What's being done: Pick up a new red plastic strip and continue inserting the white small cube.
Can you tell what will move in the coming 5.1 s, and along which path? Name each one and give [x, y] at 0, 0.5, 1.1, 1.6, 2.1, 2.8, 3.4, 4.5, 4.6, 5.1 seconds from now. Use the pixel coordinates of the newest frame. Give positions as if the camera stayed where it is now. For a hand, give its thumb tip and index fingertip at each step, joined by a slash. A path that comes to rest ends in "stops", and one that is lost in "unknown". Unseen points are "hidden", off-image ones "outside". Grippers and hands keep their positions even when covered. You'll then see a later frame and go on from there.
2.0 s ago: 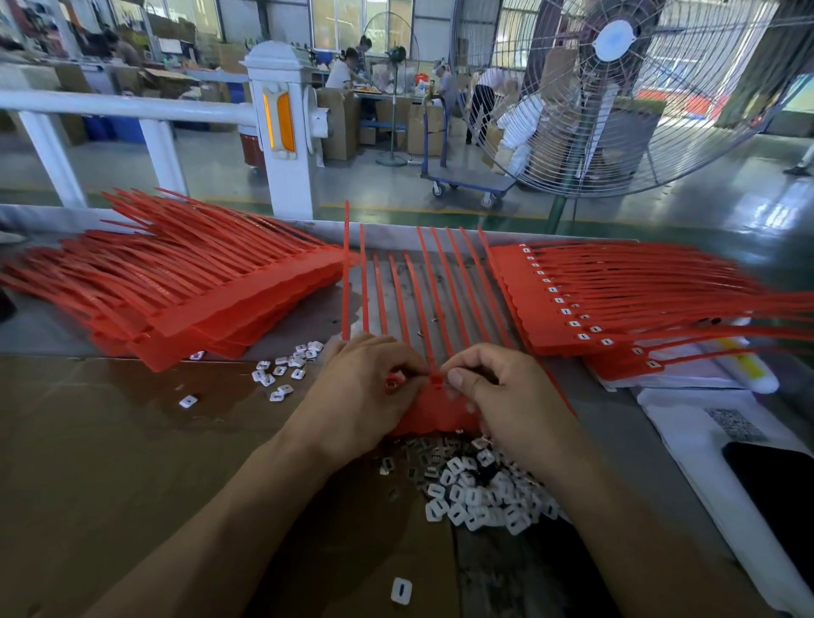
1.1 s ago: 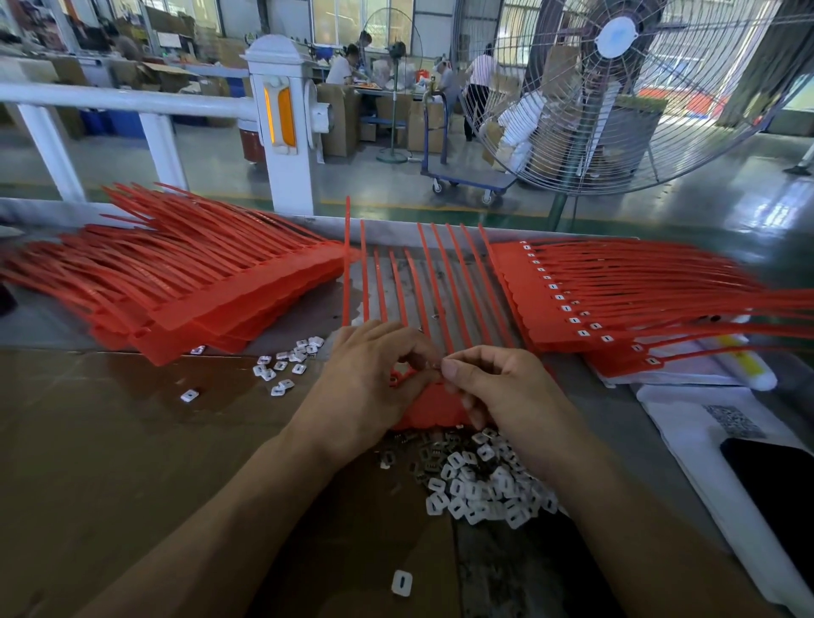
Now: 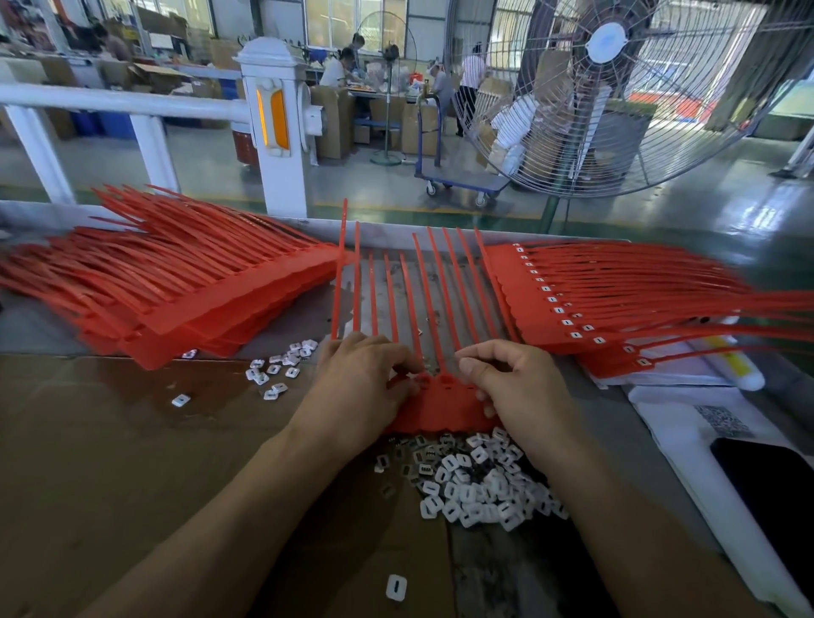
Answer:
left hand: [420, 375]/[423, 363] [416, 379]/[429, 368] [412, 391]/[400, 352] [404, 398]/[380, 342] [404, 397]/[378, 349] stops
right hand: [462, 358]/[453, 358] [459, 360]/[452, 359] [450, 365]/[448, 371] [447, 364]/[447, 369] [429, 390]/[431, 392] [402, 441]/[401, 438] [398, 445]/[397, 438] [449, 378]/[446, 378] [466, 364]/[459, 365] [467, 368]/[448, 364]

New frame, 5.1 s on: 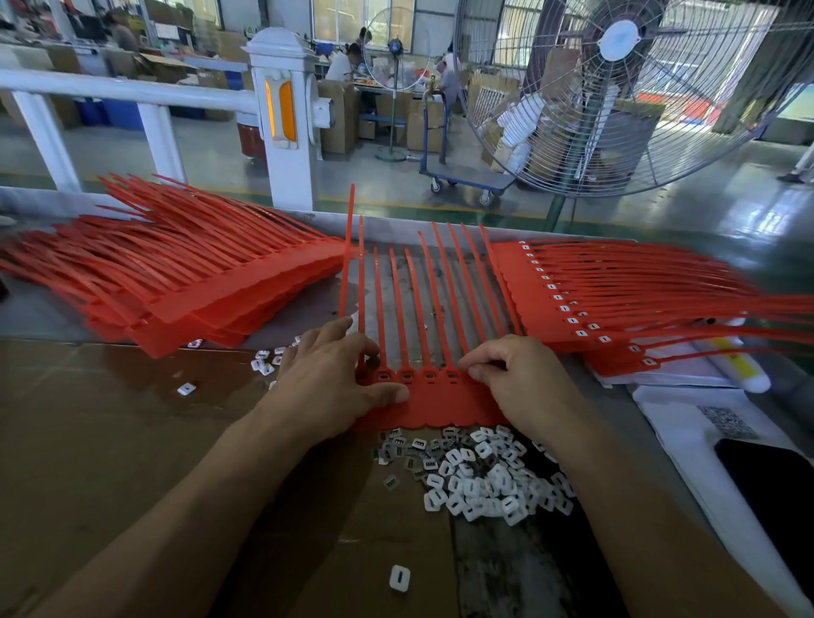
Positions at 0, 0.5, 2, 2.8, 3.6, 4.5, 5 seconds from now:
right hand: [472, 364]/[453, 359] [480, 358]/[465, 355] [407, 444]/[415, 435] [490, 349]/[487, 347] [499, 360]/[494, 361] [509, 362]/[496, 361] [499, 362]/[488, 363]

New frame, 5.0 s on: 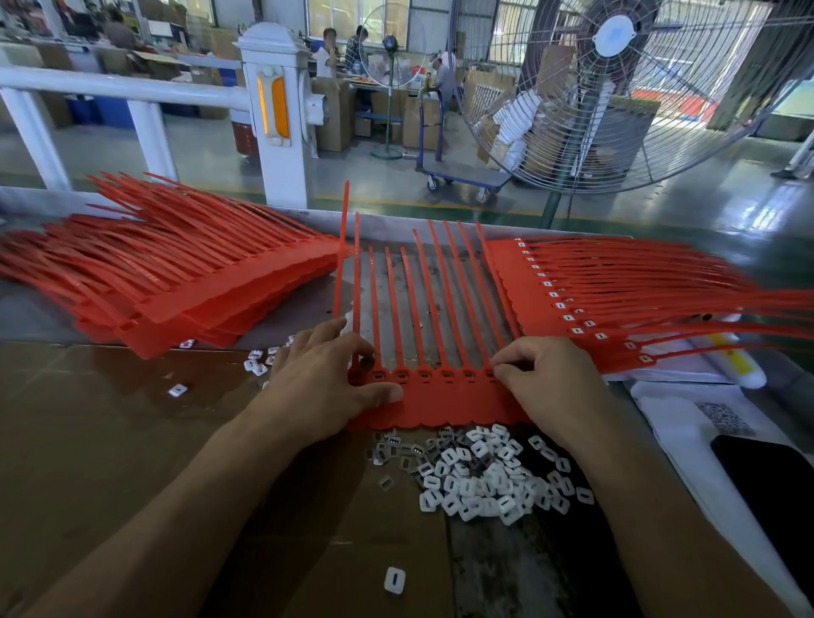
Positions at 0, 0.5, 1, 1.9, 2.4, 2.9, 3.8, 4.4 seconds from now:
right hand: [495, 360]/[484, 361] [420, 449]/[419, 436] [407, 443]/[411, 440] [419, 409]/[409, 412] [529, 359]/[518, 358] [520, 358]/[517, 359] [508, 359]/[508, 361] [447, 422]/[453, 415]

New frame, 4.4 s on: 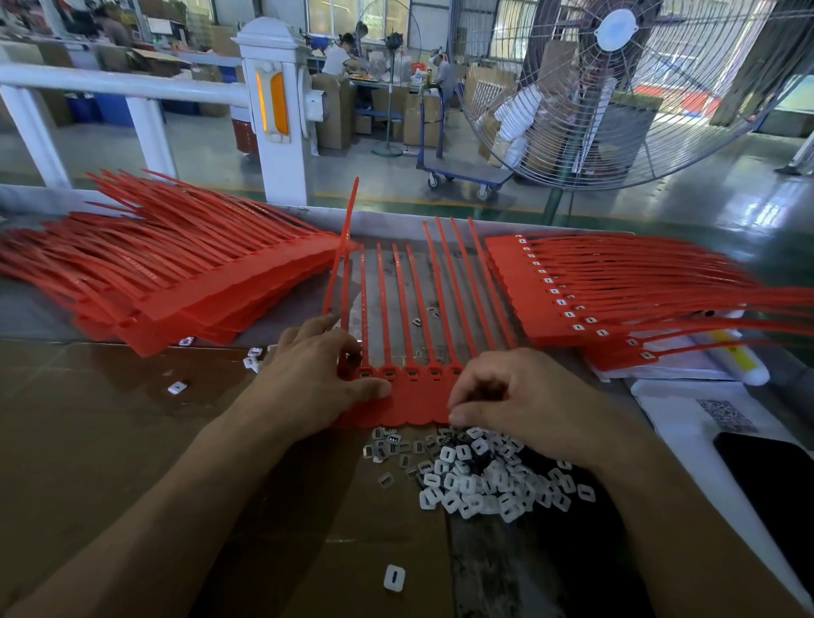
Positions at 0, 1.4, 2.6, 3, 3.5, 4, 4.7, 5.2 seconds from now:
right hand: [447, 419]/[453, 412] [434, 431]/[431, 429] [538, 359]/[529, 354] [532, 359]/[519, 353] [525, 360]/[514, 354] [529, 355]/[523, 355] [494, 473]/[490, 424] [487, 478]/[481, 420]

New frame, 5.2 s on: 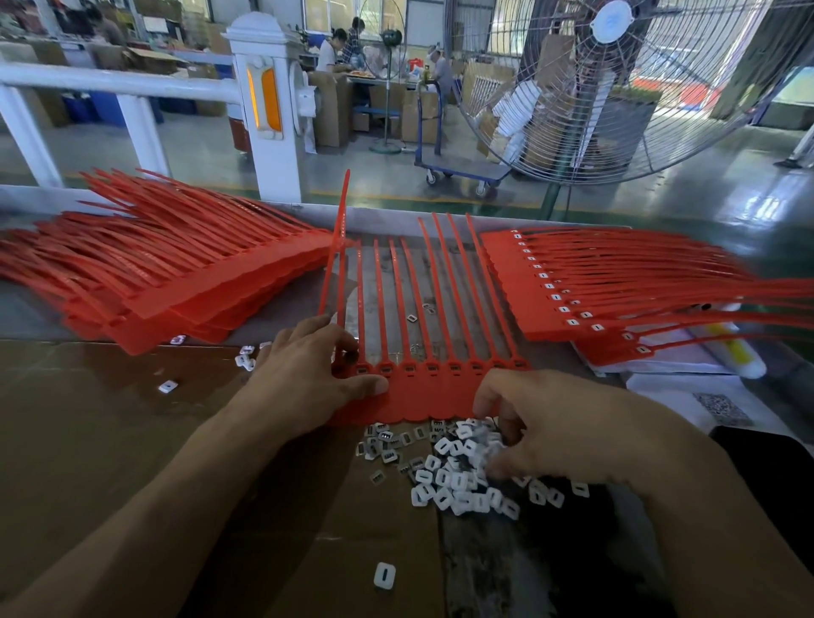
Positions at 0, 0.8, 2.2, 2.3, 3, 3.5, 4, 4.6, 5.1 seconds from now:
red plastic seal strip: [422, 372] [405, 376] stops
handful of white plastic inserts: [490, 455] [435, 406] [431, 383] [430, 382] [434, 381] [435, 388] [433, 391] stops
small white slotted insert: hidden hidden [423, 363] [424, 362] [348, 346] [315, 372] [318, 373] [313, 377] [313, 369]
left hand: [389, 380]/[363, 342] [392, 356]/[382, 337] [426, 376]/[424, 366] [426, 375]/[424, 361] [352, 354]/[354, 346] [308, 374]/[321, 370] [309, 368]/[323, 361] [317, 375]/[323, 368] [313, 357]/[324, 357]
right hand: [481, 475]/[474, 417] [427, 405]/[425, 411] [427, 364]/[426, 382] [428, 362]/[426, 379] [429, 375]/[426, 384] [428, 381]/[430, 392] [424, 384]/[426, 395] stops

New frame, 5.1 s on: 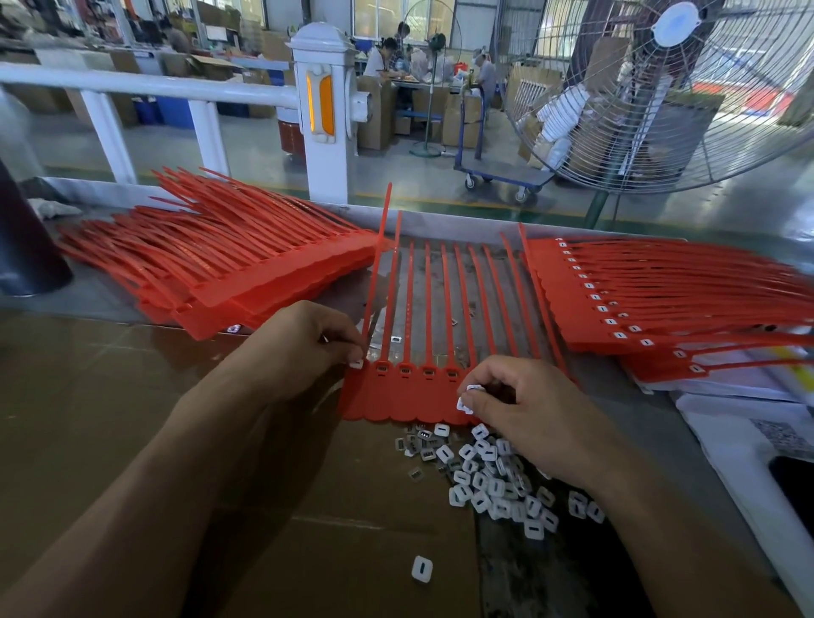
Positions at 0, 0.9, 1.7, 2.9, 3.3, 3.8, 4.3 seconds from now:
small white slotted insert: hidden hidden hidden [436, 341] [434, 335] [430, 329] [378, 338]
left hand: [357, 352]/[368, 353] [369, 354]/[355, 362] [372, 358]/[345, 364] [411, 339]/[418, 331] [436, 345]/[436, 333] [433, 338]/[430, 320] [381, 339]/[384, 332]
right hand: [461, 390]/[464, 402] [460, 388]/[463, 400] [457, 383]/[458, 394] [442, 336]/[435, 343] [444, 331]/[435, 341] [440, 326]/[430, 346] [442, 335]/[429, 351]

